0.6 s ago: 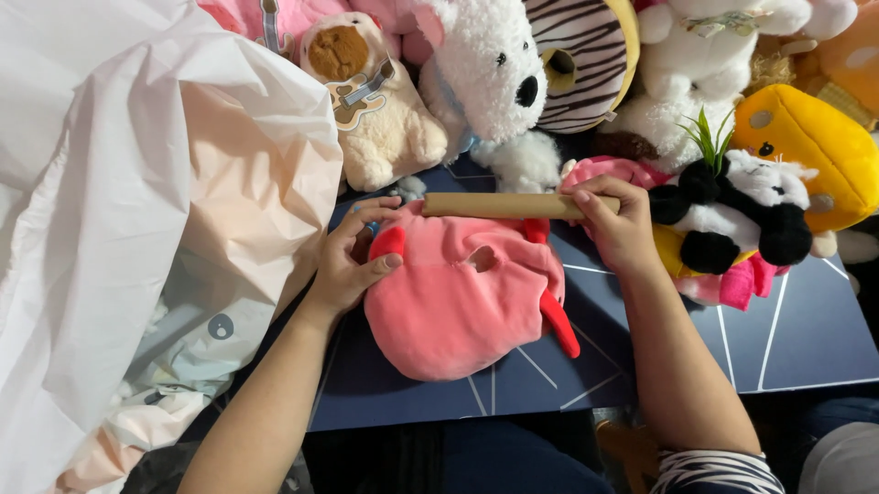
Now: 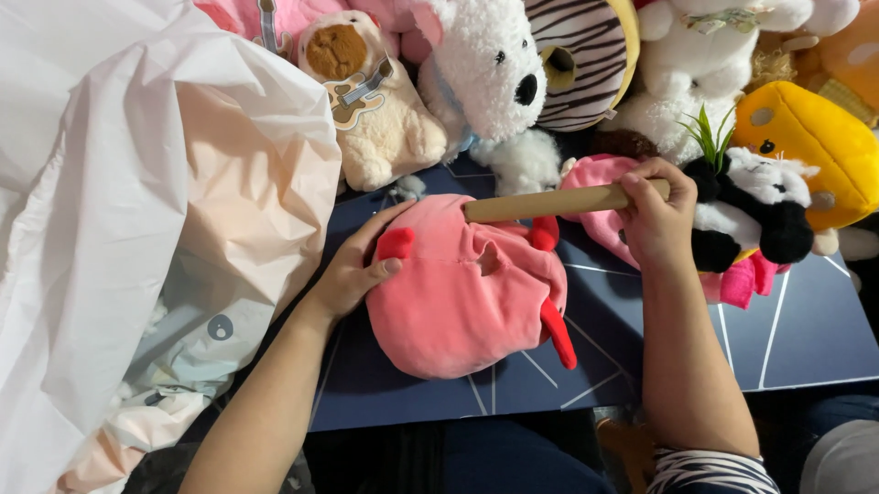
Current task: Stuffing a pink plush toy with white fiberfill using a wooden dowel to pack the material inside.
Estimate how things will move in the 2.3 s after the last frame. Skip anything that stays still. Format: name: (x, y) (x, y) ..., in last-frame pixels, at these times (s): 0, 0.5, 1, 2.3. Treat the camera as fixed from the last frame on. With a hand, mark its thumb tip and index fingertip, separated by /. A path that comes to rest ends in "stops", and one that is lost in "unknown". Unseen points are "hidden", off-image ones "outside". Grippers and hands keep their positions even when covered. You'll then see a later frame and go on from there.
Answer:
wooden dowel: (564, 200) (553, 196) (578, 180) (551, 237)
right hand: (625, 177)/(627, 185) (607, 173)/(607, 182) (648, 164)/(644, 169) (596, 205)/(589, 214)

